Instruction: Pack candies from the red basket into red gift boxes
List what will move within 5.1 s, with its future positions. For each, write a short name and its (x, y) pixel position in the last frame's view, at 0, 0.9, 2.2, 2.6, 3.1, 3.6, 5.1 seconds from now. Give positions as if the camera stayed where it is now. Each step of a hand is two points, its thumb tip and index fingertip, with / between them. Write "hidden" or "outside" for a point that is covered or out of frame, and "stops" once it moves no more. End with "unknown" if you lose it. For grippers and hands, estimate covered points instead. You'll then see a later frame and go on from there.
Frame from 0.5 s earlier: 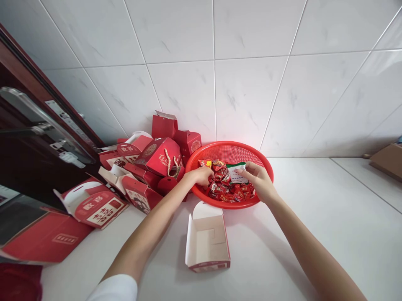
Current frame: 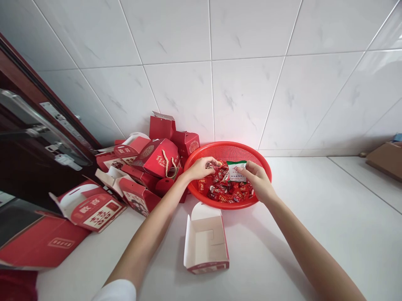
white packet with green edges: (237, 171) (239, 168) (242, 166) (245, 164) (246, 165) (245, 165) (249, 161)
left hand: (213, 170)/(218, 166) (214, 165)/(218, 160) (228, 183)/(234, 186) (219, 178)/(227, 177) (218, 178)/(230, 175) (225, 177)/(231, 179) (231, 164)/(235, 160)
right hand: (236, 167)/(237, 169) (234, 170)/(236, 165) (239, 165)/(241, 164) (242, 163)/(244, 161) (242, 163)/(244, 161) (242, 163)/(245, 162) (246, 160)/(248, 159)

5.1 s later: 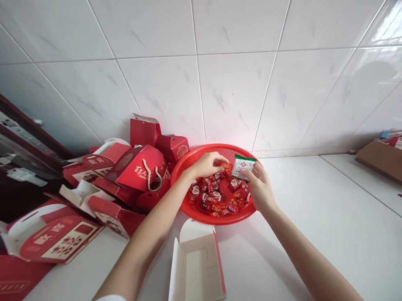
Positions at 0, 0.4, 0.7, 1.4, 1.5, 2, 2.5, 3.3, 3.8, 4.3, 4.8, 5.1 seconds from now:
white packet with green edges: (243, 167) (242, 166) (242, 168) (246, 166) (247, 166) (248, 166) (246, 166) (242, 169) (242, 169) (242, 169) (243, 169) (233, 183)
bright red candy with gold lettering: (225, 166) (233, 165) (235, 170) (237, 169) (238, 169) (242, 168) (235, 168) (234, 172) (233, 175) (233, 177) (233, 177) (222, 190)
dark red candy with yellow label: hidden hidden hidden hidden hidden (227, 162) (229, 168) (230, 163) (230, 166) (231, 168) (232, 167) (216, 176)
left hand: (224, 170)/(228, 165) (234, 170)/(235, 160) (236, 178)/(233, 163) (235, 213)/(234, 209) (234, 208)/(235, 207) (226, 166)/(227, 160) (228, 168)/(231, 167) (232, 168)/(231, 160) (233, 173)/(232, 164) (236, 177)/(238, 165) (235, 175)/(238, 163) (217, 188)/(222, 170)
right hand: (240, 167)/(242, 164) (237, 166)/(239, 164) (235, 167)/(239, 164) (241, 165)/(243, 164) (241, 165)/(244, 163) (241, 164)/(246, 164) (237, 165)/(243, 164) (234, 168)/(238, 165) (233, 168)/(237, 167) (234, 167)/(238, 169) (234, 167)/(237, 167) (235, 178)/(231, 179)

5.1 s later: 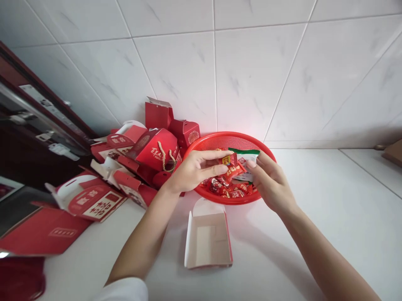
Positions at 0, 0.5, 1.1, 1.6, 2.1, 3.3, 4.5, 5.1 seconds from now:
red gift box with double-happiness print: (209, 237) (209, 237) (209, 237) (209, 237) (209, 237) (206, 245) (211, 242) (206, 239)
white packet with green edges: (246, 164) (205, 236) (219, 254) (212, 251) stops
bright red candy with gold lettering: (234, 171) (186, 277) (175, 285) (208, 216) (210, 250) (202, 249) stops
dark red candy with yellow label: (228, 159) (195, 265) (185, 273) (203, 202) (200, 215) (197, 237) stops
left hand: (229, 169)/(234, 154) (187, 282)/(209, 277) (177, 282)/(192, 294) (200, 214)/(212, 196) (192, 221)/(208, 210) (189, 230)/(188, 233) (194, 214)/(204, 224) (207, 183)/(214, 178)
right hand: (248, 161)/(243, 162) (210, 225)/(206, 225) (222, 231)/(226, 250) (204, 227)/(201, 209) (211, 245)/(206, 253) (233, 188)/(228, 189) (245, 171)/(241, 173) (244, 175)/(238, 176)

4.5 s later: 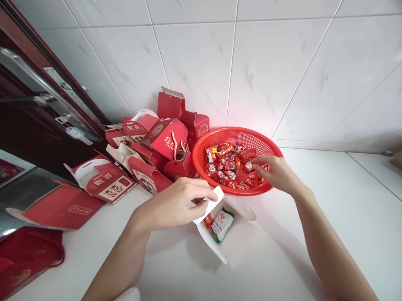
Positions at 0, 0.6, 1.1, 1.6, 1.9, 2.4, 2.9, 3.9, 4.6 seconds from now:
left hand: (207, 199)/(215, 209) (219, 172)/(224, 169) (223, 186)/(233, 174) (233, 175)/(241, 171) (234, 172)/(242, 170) (222, 165)/(232, 165) (228, 179)/(233, 174) (228, 171)/(226, 171) (217, 192)/(217, 185)
right hand: (254, 164)/(249, 167) (252, 169)/(245, 170) (248, 173)/(246, 174) (247, 173)/(244, 171) (245, 172)/(242, 170) (249, 169)/(245, 167) (253, 168)/(247, 167) stops

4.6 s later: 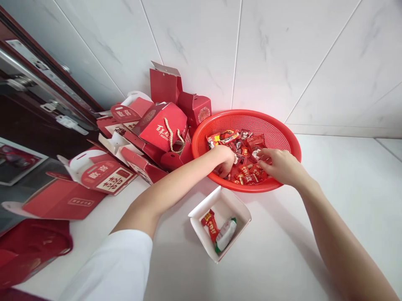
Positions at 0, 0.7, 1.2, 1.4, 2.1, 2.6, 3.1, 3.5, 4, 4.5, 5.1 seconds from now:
red gift box with double-happiness print: (220, 222) (220, 222) (220, 222) (220, 222) (220, 222) (218, 226) (220, 233) (224, 226) (220, 218) (232, 225) (233, 229)
red and white wrapped candy: (256, 155) (256, 154) (256, 153) (256, 154) (245, 169) (222, 196) (220, 218) (220, 218) (220, 218) hidden hidden
dark red wrapped candy: hidden hidden hidden (241, 159) (236, 170) (215, 226) (215, 226) (215, 226) (215, 226) hidden hidden
left hand: (221, 185)/(221, 177) (222, 169)/(226, 172) (234, 178)/(230, 171) (237, 174)/(234, 170) (246, 182)/(236, 172) (201, 200)/(187, 208) (203, 200)/(187, 206) (213, 194)/(195, 198) (210, 185)/(197, 189) (216, 203)/(218, 194) (229, 237)/(221, 219)
right hand: (262, 160)/(256, 158) (259, 159)/(256, 159) (258, 159)/(256, 159) (258, 160)/(256, 159) (244, 171)/(244, 159) (232, 204)/(214, 208) (227, 211)/(225, 226) (246, 212)/(237, 210) (243, 249)/(228, 205) (255, 219)/(260, 224) (250, 222)/(247, 215)

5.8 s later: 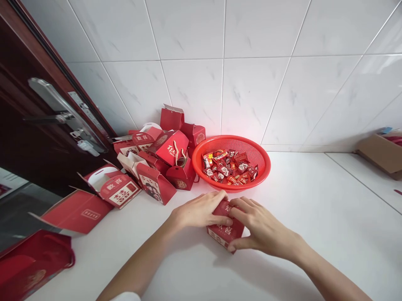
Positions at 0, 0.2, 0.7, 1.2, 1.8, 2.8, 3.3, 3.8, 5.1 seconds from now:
red gift box with double-happiness print: (225, 225) (226, 226) (237, 233) (241, 215) (244, 221) (322, 207) (366, 203) hidden (364, 201)
red gift box with cartoon couple: (154, 184) (154, 184) (154, 184) (154, 184) (154, 184) (154, 184) (154, 184) (154, 184) (168, 197)
left hand: (232, 223)/(224, 208) (225, 237)/(226, 212) (231, 215)/(238, 207) (232, 216)/(241, 193) (220, 190)/(228, 180) (223, 190)/(220, 196) (222, 190)/(218, 196) (203, 177)/(201, 183) (166, 191)/(161, 196)
right hand: (227, 249)/(229, 226) (227, 246)/(221, 215) (242, 216)/(238, 210) (246, 222)/(239, 195) (252, 235)/(237, 203) (317, 204)/(311, 192) (331, 195)/(323, 200) (339, 185)/(339, 193) (234, 228)/(223, 227)

